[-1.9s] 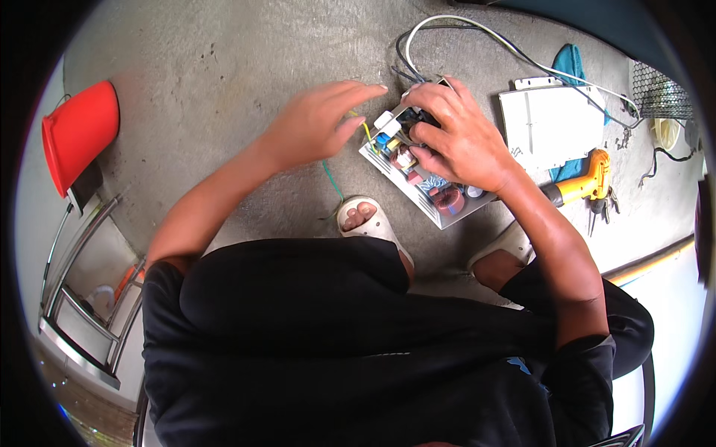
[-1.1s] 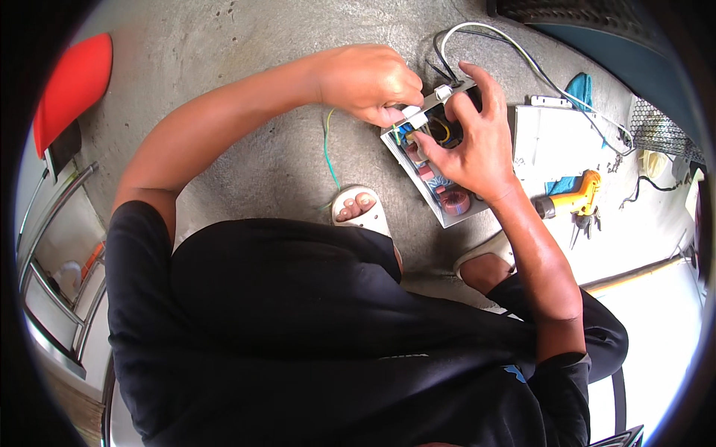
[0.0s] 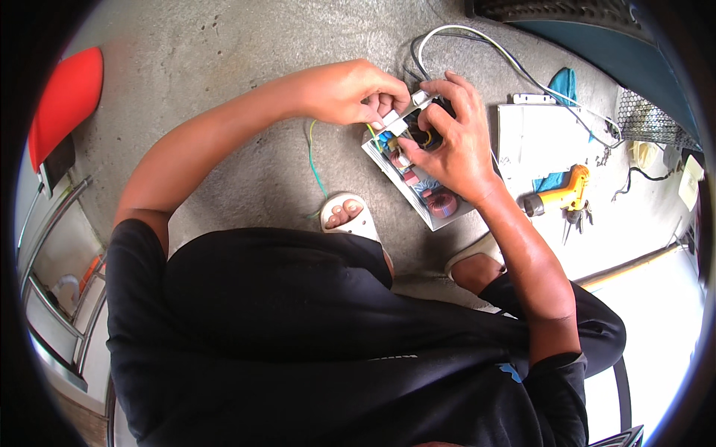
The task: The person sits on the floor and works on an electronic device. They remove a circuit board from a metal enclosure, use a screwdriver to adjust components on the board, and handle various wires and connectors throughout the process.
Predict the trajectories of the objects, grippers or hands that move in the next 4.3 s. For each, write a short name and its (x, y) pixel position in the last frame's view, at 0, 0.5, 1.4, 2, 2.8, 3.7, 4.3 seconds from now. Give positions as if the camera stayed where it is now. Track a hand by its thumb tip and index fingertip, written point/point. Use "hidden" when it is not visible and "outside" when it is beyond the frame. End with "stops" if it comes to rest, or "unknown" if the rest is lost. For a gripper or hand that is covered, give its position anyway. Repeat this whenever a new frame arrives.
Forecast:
metal enclosure with circuit board: (427, 163) (427, 163) (441, 157) stops
left hand: (374, 123)/(395, 113) (376, 125)/(401, 113) (387, 128)/(397, 108) (384, 120)/(387, 102) (385, 130)/(392, 114) (391, 125)/(396, 115) (393, 132)/(395, 120)
right hand: (411, 139)/(432, 131) (408, 142)/(420, 139) (399, 140)/(411, 129) (401, 140)/(402, 131) (399, 143)/(409, 144) (403, 147)/(403, 125) (401, 157)/(404, 150)

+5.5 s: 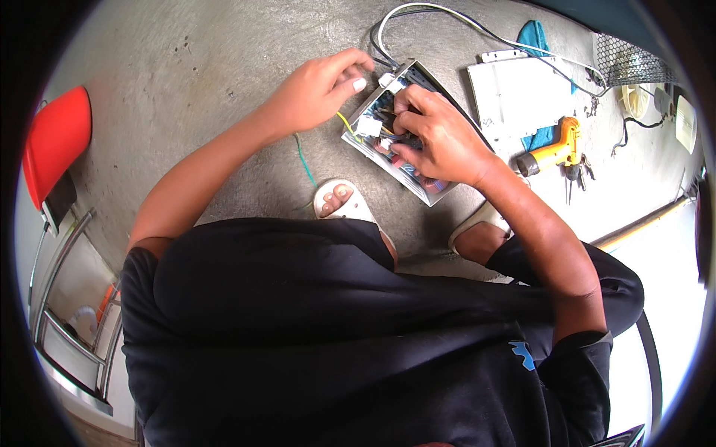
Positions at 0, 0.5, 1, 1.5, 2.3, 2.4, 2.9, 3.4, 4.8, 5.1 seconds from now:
left hand: (359, 85)/(365, 74) (373, 88)/(390, 73) (374, 91)/(391, 77) (374, 88)/(388, 77) (373, 88)/(387, 77) (374, 88)/(389, 77) (373, 87)/(389, 75) (376, 85)/(386, 76) (373, 89)/(380, 80) (373, 90)/(387, 79)
right hand: (400, 148)/(404, 132) (405, 102)/(411, 86) (395, 98)/(406, 88) (394, 101)/(400, 86) (394, 99)/(402, 89) (395, 98)/(401, 87) (398, 99)/(404, 86) (395, 98)/(401, 82) (392, 101)/(399, 93) (393, 102)/(402, 91)

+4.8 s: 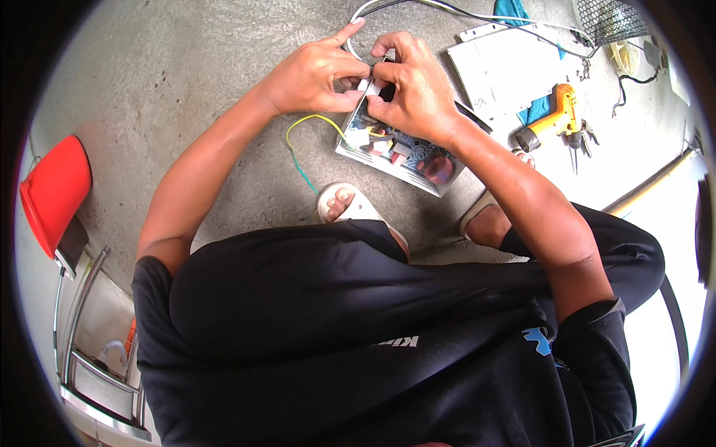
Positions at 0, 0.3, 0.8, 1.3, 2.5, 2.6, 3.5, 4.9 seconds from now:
left hand: (354, 89)/(360, 79) (354, 90)/(367, 77) (349, 94)/(363, 80) (344, 86)/(362, 80) (351, 102)/(349, 92) (351, 106)/(350, 90) (356, 110)/(357, 86) (359, 96)/(360, 86)

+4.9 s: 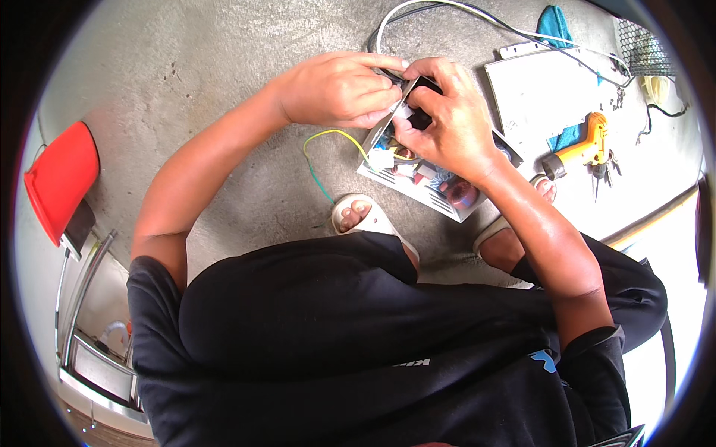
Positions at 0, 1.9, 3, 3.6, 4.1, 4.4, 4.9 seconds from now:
right hand: (405, 120)/(421, 110) (404, 124)/(414, 112) (408, 120)/(422, 109) (408, 119)/(418, 111) (406, 116)/(416, 102) (406, 117)/(407, 100) (407, 121)/(410, 105)

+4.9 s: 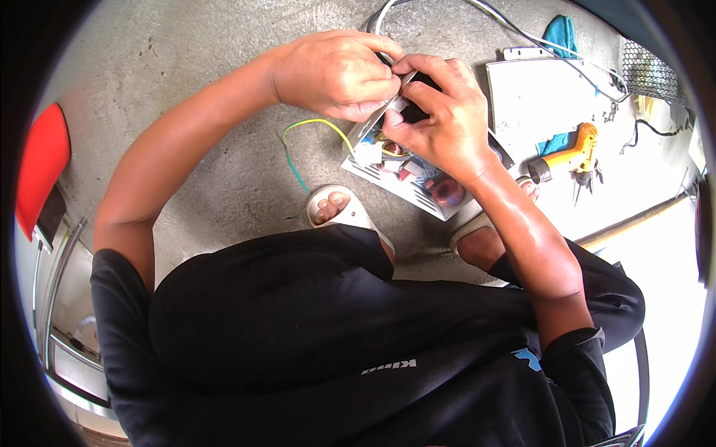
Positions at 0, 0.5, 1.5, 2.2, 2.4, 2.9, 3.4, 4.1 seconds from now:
metal enclosure with circuit board: (420, 148) (426, 146) (424, 136) (446, 151) (456, 163) (479, 205) (489, 206) (491, 214)
long-nose pliers: (588, 175) (588, 175) (627, 193) (561, 276) (533, 302) (537, 274) (537, 261) (531, 264)
white plastic connector: (396, 103) (449, 133) (449, 133) (449, 133) (449, 133) hidden hidden (516, 213)
left hand: (372, 102)/(383, 87) (356, 96)/(378, 82) (382, 125)/(373, 95) (409, 153)/(404, 114) (424, 168)/(414, 119) (463, 191)/(487, 145) (468, 228)/(498, 160) (482, 206)/(517, 180)
right hand: (399, 113)/(404, 97) (489, 116)/(503, 89) (607, 223)/(610, 196) (536, 303)/(534, 262) (529, 320)/(505, 268) (559, 286)/(514, 244) (556, 282)/(522, 270) (555, 299)/(522, 285)

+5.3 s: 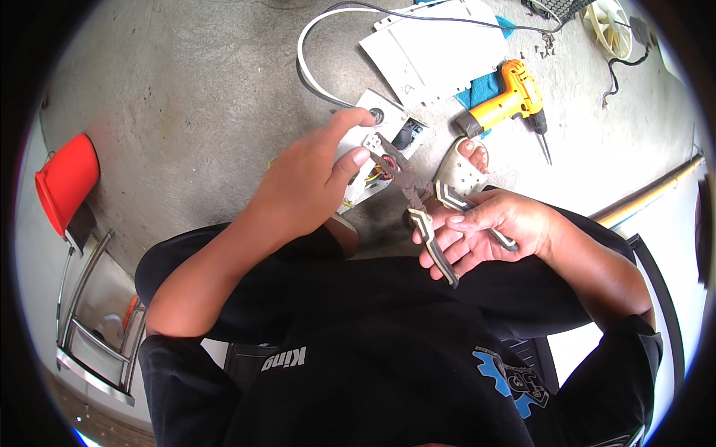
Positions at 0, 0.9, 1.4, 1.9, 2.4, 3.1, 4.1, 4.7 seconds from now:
metal enclosure with circuit board: (369, 151) (361, 137) (349, 130) (353, 120) (342, 115) stops
long-nose pliers: (423, 198) (583, 74) (570, 108) (566, 181) stops
left hand: (362, 159)/(359, 125) (346, 118)/(339, 80) (328, 100)/(311, 87) (306, 116)/(314, 71) (302, 100)/(305, 61) (313, 84)/(315, 68) (308, 85)/(286, 48) (311, 78)/(308, 40)
right hand: (446, 215)/(421, 241) (583, 107)/(588, 97) (554, 108)/(563, 112) (440, 96)/(444, 64) (390, 144)/(378, 135) (371, 158)/(375, 141) (368, 155)/(375, 142) (373, 149)/(379, 142)

